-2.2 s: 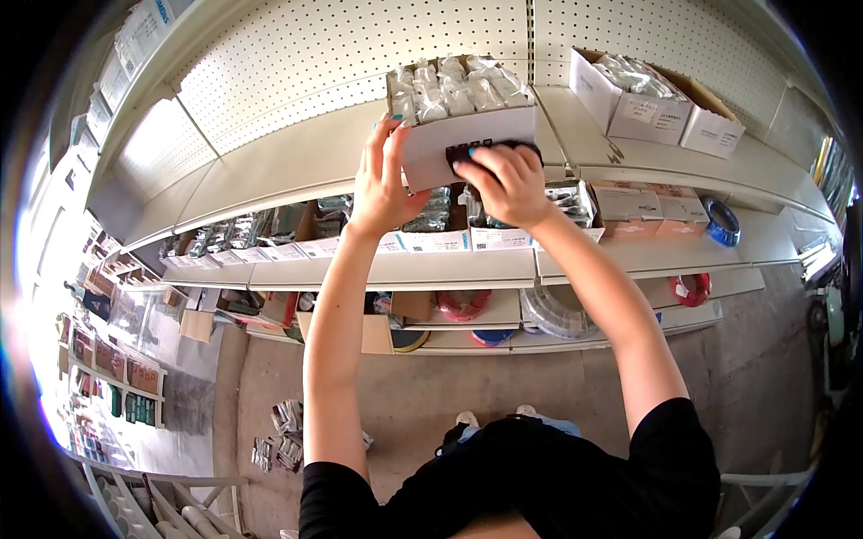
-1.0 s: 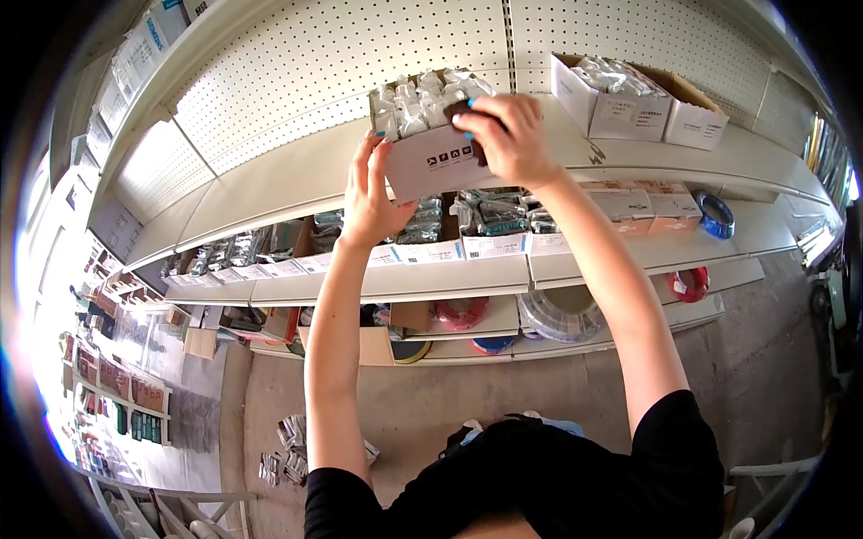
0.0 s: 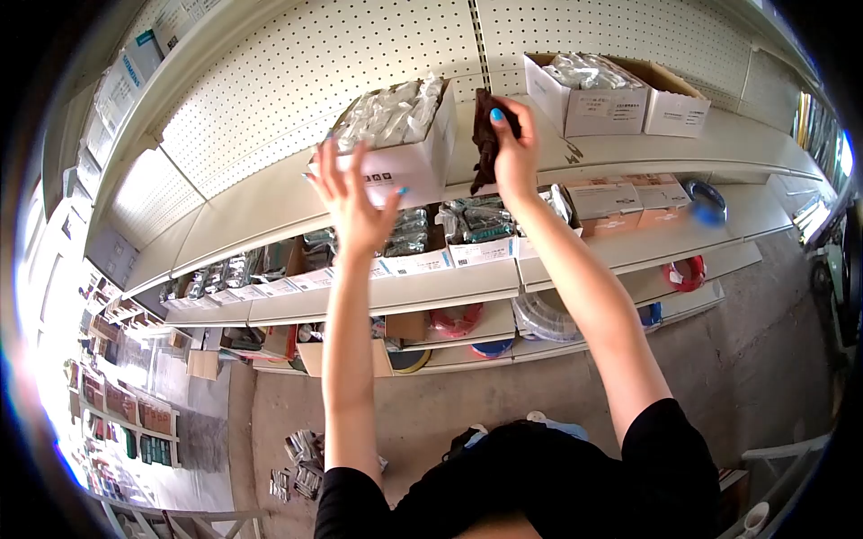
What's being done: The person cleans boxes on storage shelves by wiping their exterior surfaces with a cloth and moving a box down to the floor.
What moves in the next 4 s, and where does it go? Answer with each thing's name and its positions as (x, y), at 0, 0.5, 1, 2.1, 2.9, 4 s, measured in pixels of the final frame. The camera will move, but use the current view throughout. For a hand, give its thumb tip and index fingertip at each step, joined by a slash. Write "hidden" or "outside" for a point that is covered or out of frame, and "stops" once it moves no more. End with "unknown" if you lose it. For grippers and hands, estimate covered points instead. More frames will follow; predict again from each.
white SEHVIENS box of silver packets: (394, 140) (410, 130) (431, 134) stops
dark brown cloth: (487, 137) (483, 142) (471, 157) (400, 174) (420, 189) (433, 142)
left hand: (403, 182)/(363, 138) (420, 176)/(391, 140) (358, 169)/(353, 127) (359, 164)/(349, 146) (342, 162)/(347, 147) (426, 185)/(387, 140)
right hand: (489, 116)/(487, 108) (487, 124)/(491, 111) (467, 155)/(466, 136) (413, 187)/(395, 181) (400, 215)/(390, 202) (436, 150)/(423, 136)

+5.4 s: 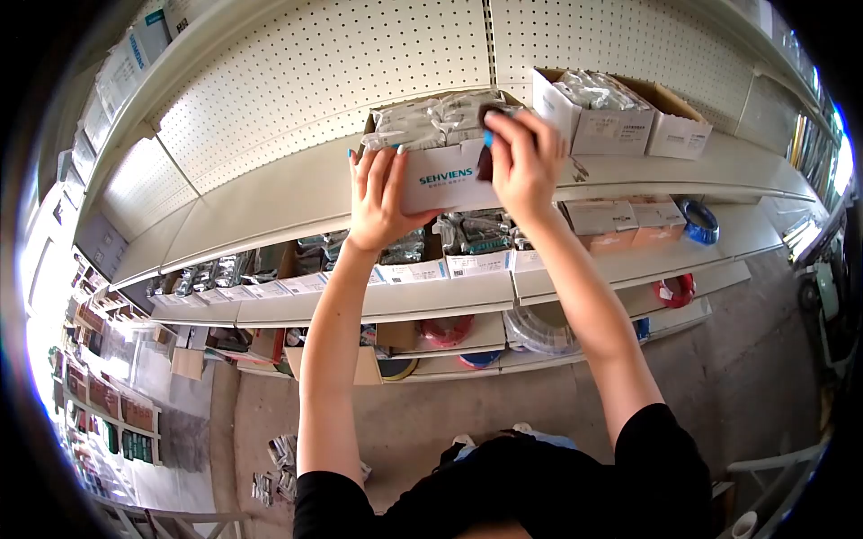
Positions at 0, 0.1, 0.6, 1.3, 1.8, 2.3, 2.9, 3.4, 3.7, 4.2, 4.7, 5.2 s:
white SEHVIENS box of silver packets: (442, 151) (440, 152) (448, 151) (450, 156) (446, 152) (447, 152) (453, 156) (445, 154) (449, 159) (421, 205) (326, 328) (246, 494)
dark brown cloth: (491, 137) (500, 122) (490, 189) (490, 206) (485, 160) (500, 149) (498, 206) (529, 145) (535, 153) (522, 193) (438, 305) (304, 486)
left hand: (438, 205)/(401, 152) (436, 206)/(402, 152) (439, 205)/(404, 152) (441, 207)/(405, 152) (440, 207)/(404, 151) (442, 206)/(405, 150) (438, 207)/(407, 151) (362, 130)/(353, 128) (372, 135)/(380, 138) (342, 211)/(343, 198) (261, 356)/(256, 337) (225, 516)/(206, 495)
right hand: (490, 136)/(490, 119) (500, 113)/(504, 98) (487, 204)/(482, 189) (488, 220)/(482, 210) (485, 165)/(483, 151) (497, 150)/(499, 136) (501, 219)/(495, 209) (529, 102)/(531, 110) (527, 120)/(524, 127) (500, 162)/(495, 163) (408, 283)/(402, 282) (268, 478)/(273, 475)

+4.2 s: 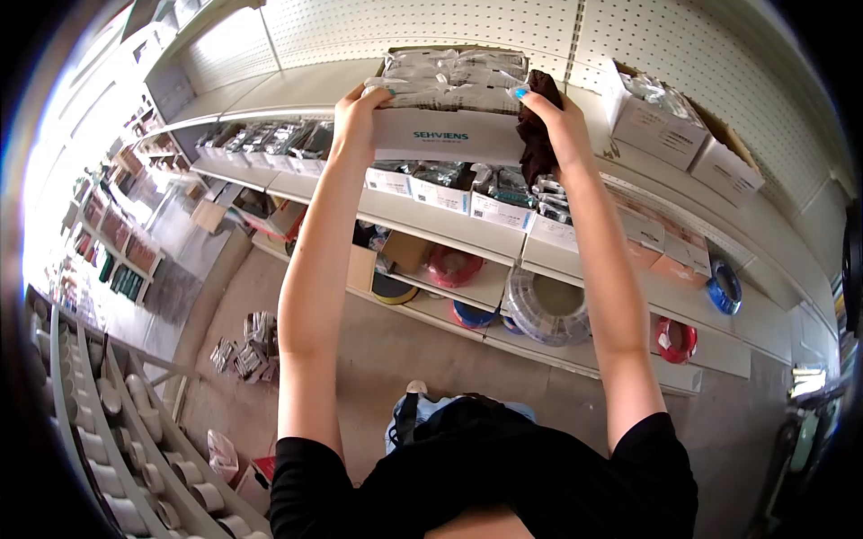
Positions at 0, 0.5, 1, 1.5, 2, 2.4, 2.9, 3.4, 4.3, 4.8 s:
white SEHVIENS box of silver packets: (449, 105) (336, 162) (205, 290) (188, 354) (218, 337) (252, 355) (289, 389) (328, 395) (337, 394) (337, 395)
dark brown cloth: (538, 127) (423, 174) (245, 303) (207, 349) (226, 316) (263, 337) (300, 382) (340, 386) (351, 386) (340, 385)
left hand: (386, 90)/(393, 84) (272, 174)/(276, 160) (169, 317)/(164, 293) (149, 385)/(160, 366) (202, 364)/(198, 353) (233, 378)/(229, 370) (270, 408)/(264, 399) (310, 410)/(305, 404) (323, 404)/(317, 400) (311, 406)/(302, 395)
right hand: (524, 90)/(524, 97) (404, 141)/(404, 146) (220, 280)/(227, 282) (193, 340)/(196, 340) (218, 312)/(219, 315) (252, 333)/(251, 330) (291, 379)/(291, 372) (333, 384)/(332, 379) (344, 383)/(344, 381) (333, 380)/(338, 373)

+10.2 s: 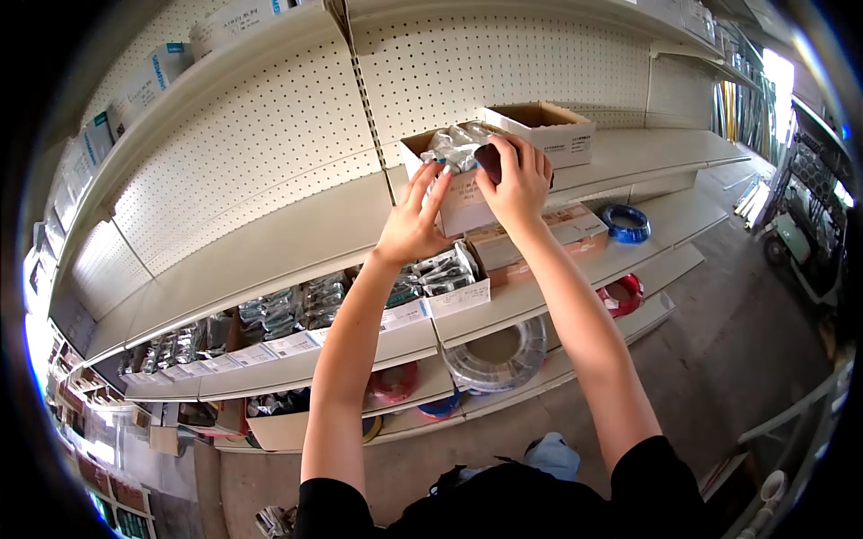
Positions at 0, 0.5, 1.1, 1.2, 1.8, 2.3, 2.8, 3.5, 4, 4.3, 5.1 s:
dark brown cloth: (496, 163) (462, 194) (524, 167) (499, 175) (492, 192) (451, 181) (470, 204) (465, 203) (478, 215) (484, 197) (480, 212)
left hand: (453, 227)/(450, 168) (444, 216)/(433, 167) (448, 223)/(437, 167) (448, 223)/(437, 167) (444, 227)/(434, 173) (435, 229)/(426, 172) stops
right hand: (481, 166)/(494, 137) (431, 209)/(432, 177) (519, 174)/(531, 151) (487, 186)/(489, 166) (486, 208)/(473, 200) (449, 197)/(437, 187) (459, 224)/(446, 214) (458, 222)/(446, 213) (462, 238)/(448, 229) (469, 218)/(453, 211) (470, 224)/(457, 220)

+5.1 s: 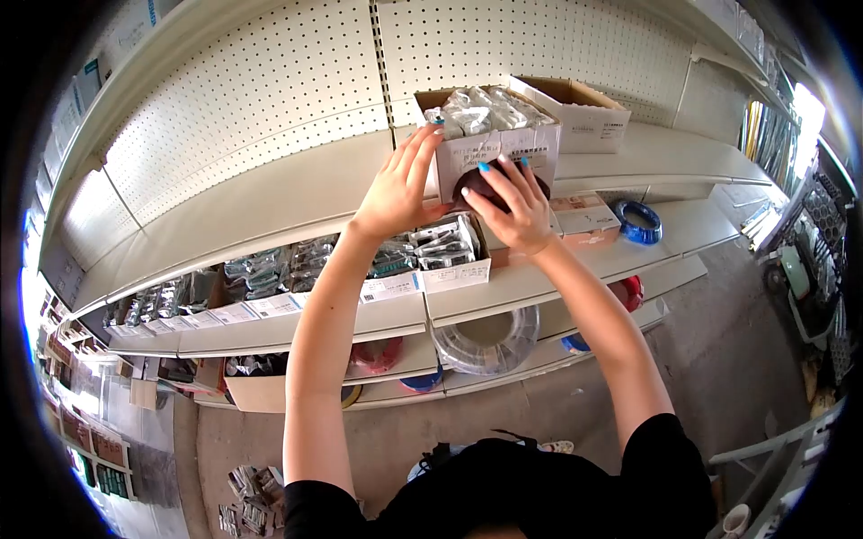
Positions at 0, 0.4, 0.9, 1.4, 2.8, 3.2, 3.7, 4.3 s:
dark brown cloth: (495, 187) (512, 137) (517, 144) (513, 192) (546, 132) (532, 184) (545, 148) (529, 147)
right hand: (481, 200)/(466, 193) (510, 155)/(503, 129) (515, 160)/(509, 137) (501, 206)/(496, 190) (544, 148)/(547, 122) (532, 204)/(530, 181) (536, 162)/(550, 137) (521, 162)/(533, 136)

